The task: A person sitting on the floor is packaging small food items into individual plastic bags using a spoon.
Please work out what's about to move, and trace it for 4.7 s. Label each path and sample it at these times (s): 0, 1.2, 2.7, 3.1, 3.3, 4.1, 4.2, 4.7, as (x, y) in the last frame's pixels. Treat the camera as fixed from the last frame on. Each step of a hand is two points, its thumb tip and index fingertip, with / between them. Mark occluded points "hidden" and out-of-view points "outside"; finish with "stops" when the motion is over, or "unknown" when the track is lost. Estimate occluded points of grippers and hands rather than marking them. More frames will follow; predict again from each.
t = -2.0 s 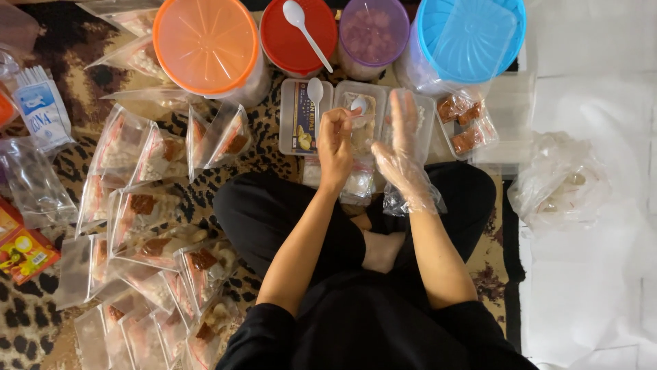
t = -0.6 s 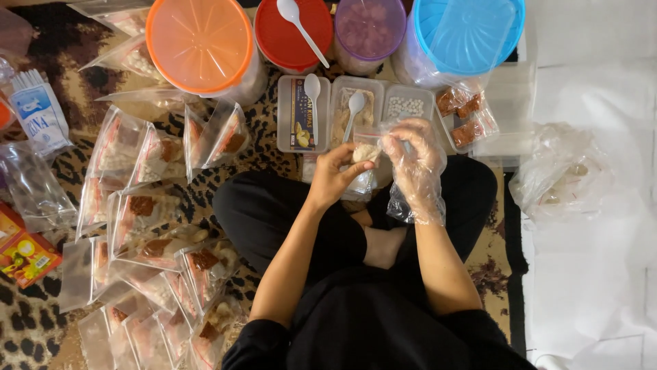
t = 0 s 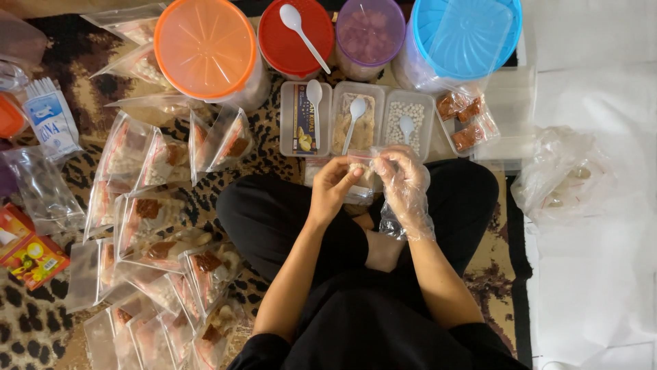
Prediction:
small zip bag of beige powder: (360, 168) (358, 175) (351, 165) (352, 166) (353, 167) (300, 157) (300, 158) (305, 159)
clear rectangular container lid: (471, 37) (471, 37) (471, 37) (471, 37) (471, 37) (464, 42) (459, 41) (358, 117)
left hand: (366, 170)/(364, 161) (352, 164)/(352, 164) (348, 175)/(344, 170) (353, 177)/(349, 168) (355, 179)/(350, 168) (307, 170)/(302, 165) stops
right hand: (376, 157)/(376, 159) (359, 166)/(363, 166) (348, 176)/(358, 161) (355, 177)/(367, 162) (357, 176)/(367, 160) (475, 77)/(493, 78) (463, 76)/(485, 77) (368, 138)/(381, 130)

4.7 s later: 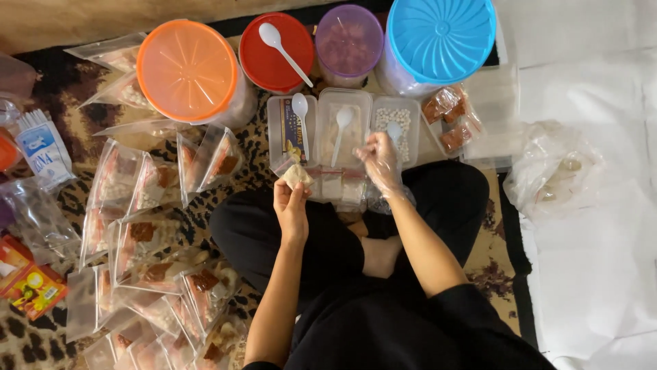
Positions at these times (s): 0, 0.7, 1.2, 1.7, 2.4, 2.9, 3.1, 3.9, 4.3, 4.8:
small zip bag of beige powder: (294, 173) (351, 157) (429, 42) (428, 38) (425, 48) stops
small clear zip bag with red seal: hidden hidden hidden hidden hidden hidden hidden (333, 180) (334, 181) (346, 181)
left hand: (300, 184)/(294, 178) (327, 185)/(319, 172) (318, 178)/(319, 172) (320, 175)/(322, 172) (288, 174)/(293, 167) (295, 173)/(299, 167) (297, 173)/(301, 167) (302, 173)/(307, 168) (316, 174)/(317, 169) (335, 187)/(335, 182)
right hand: (355, 147)/(367, 139) (346, 162)/(351, 154) (436, 45)/(444, 23) (399, 73)/(421, 38) (338, 197)/(339, 194) (338, 196)/(333, 191) (331, 185)/(328, 184) (333, 176)/(342, 174) (340, 181)/(342, 178) (350, 192)/(349, 189)

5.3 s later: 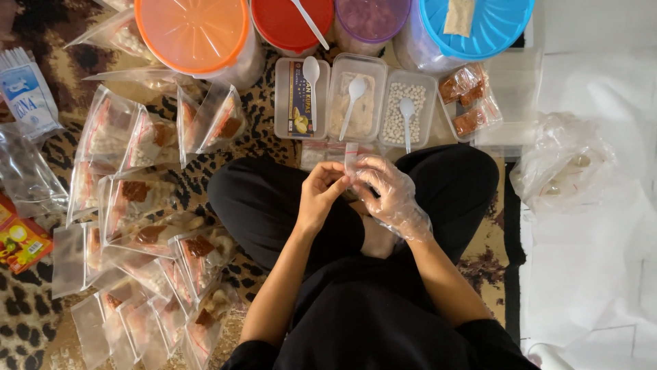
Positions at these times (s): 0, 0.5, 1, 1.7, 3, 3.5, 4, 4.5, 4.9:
small clear zip bag with red seal: (352, 160) (353, 161) (354, 158) (352, 162) (321, 158) (344, 166) (362, 179) (362, 172) (308, 152)
left hand: (350, 177)/(344, 166) (347, 181)/(338, 163) (342, 181)/(343, 164) (343, 179)/(346, 164) (307, 174)/(311, 156) (334, 178)/(343, 167) (357, 188)/(356, 179) (359, 185)/(358, 177) (291, 158)/(292, 156)
right hand: (351, 184)/(355, 180) (353, 183)/(355, 179) (353, 180)/(356, 177) (352, 177)/(358, 180) (344, 177)/(348, 177) (351, 167)/(350, 167) (363, 180)/(367, 178) (358, 178)/(366, 164) (359, 171)/(361, 165)

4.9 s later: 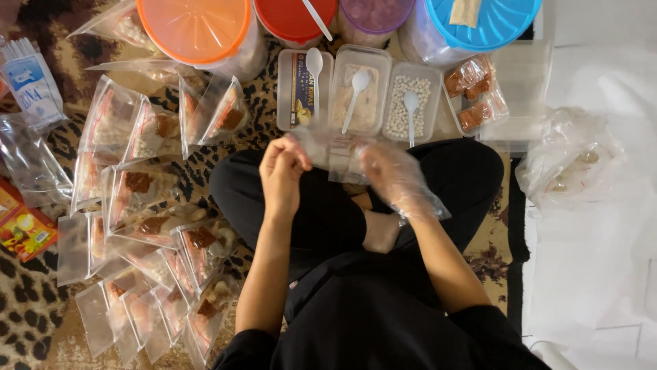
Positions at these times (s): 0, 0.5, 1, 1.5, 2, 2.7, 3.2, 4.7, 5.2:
small clear zip bag with red seal: (310, 145) (294, 145) (301, 145) (315, 151) (342, 159) (356, 168) (361, 165) (325, 145) (324, 145)
left hand: (293, 150)/(294, 148) (281, 158)/(283, 159) (288, 156)/(290, 157) (310, 160)/(308, 158) (346, 172)/(343, 170) (364, 189)/(359, 161) (376, 187)/(375, 156) (327, 141)/(325, 132) (332, 144)/(324, 132)
right hand: (361, 164)/(363, 159) (337, 179)/(324, 160) (347, 153)/(349, 152) (341, 171)/(342, 162) (352, 169)/(359, 173) (359, 169)/(366, 169) (363, 171)/(371, 151) (419, 112)/(435, 106) (420, 112)/(435, 101)

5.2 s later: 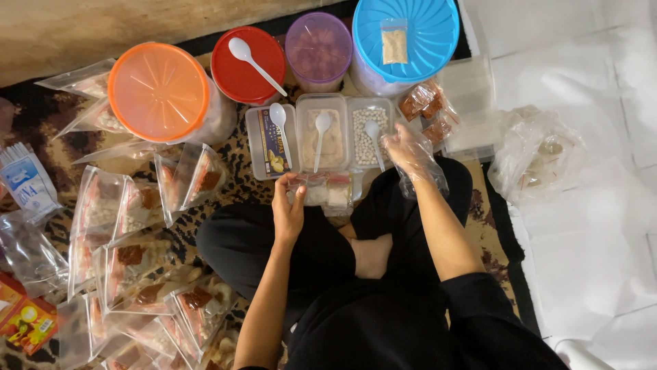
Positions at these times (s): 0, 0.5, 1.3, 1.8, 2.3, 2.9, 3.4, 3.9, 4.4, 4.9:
small clear zip bag with red seal: (296, 188) (296, 191) (291, 182) (288, 184) (308, 188) (313, 193) (300, 197) (302, 193) (332, 191) (343, 189)
large clear plastic bag: (413, 142) (413, 141) (423, 87) (424, 63) (408, 50) stops
white plastic spoon: (375, 137) (375, 137) (375, 137) (375, 137) (375, 137) (373, 137) (381, 137) (378, 144) (374, 139) (386, 146)
left hand: (303, 185)/(294, 176) (304, 186)/(295, 175) (289, 183)/(288, 173) (286, 179)/(283, 171) (297, 184)/(291, 173) (310, 187)/(303, 174) (297, 191)/(290, 180) (299, 188)/(294, 178) (341, 189)/(332, 174) (355, 189)/(342, 174)
right hand: (382, 139)/(394, 126) (382, 141)/(392, 139) (444, 89)/(449, 92) (447, 84)/(451, 78) (435, 150)/(433, 144) (371, 168)/(378, 164) (392, 152)/(390, 147) (385, 152)/(385, 149) (389, 135)/(387, 133) (414, 127)/(399, 137)

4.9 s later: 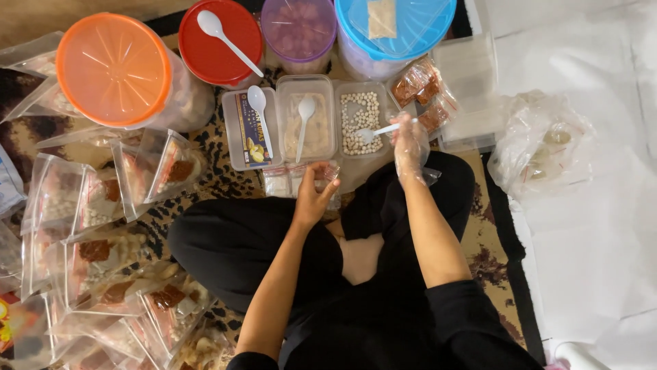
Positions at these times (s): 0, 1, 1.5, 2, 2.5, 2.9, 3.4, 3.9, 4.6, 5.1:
small clear zip bag with red seal: (326, 180) (353, 159) (325, 171) (326, 179) (334, 169) (347, 159) (349, 155) (319, 159) (316, 177) (331, 172)
white plastic spoon: (376, 133) (378, 149) (386, 118) (373, 129) (386, 129) (383, 144) (381, 144) (395, 124) (376, 131) (383, 142)
left hand: (339, 179)/(327, 163) (369, 162)/(354, 140) (340, 171)/(323, 153) (343, 180)/(323, 161) (349, 170)/(333, 153) (363, 163)/(344, 142) (363, 161)/(345, 140) (338, 158)/(320, 142) (330, 180)/(313, 162) (346, 173)/(331, 157)
right hand: (405, 111)/(389, 122) (407, 133)/(393, 145) (407, 114)/(400, 117) (406, 110)/(394, 116) (433, 117)/(417, 120) (432, 125)/(412, 136) (415, 133)/(401, 141) (427, 114)/(413, 122) (402, 115)/(391, 121) (423, 128)/(407, 134)

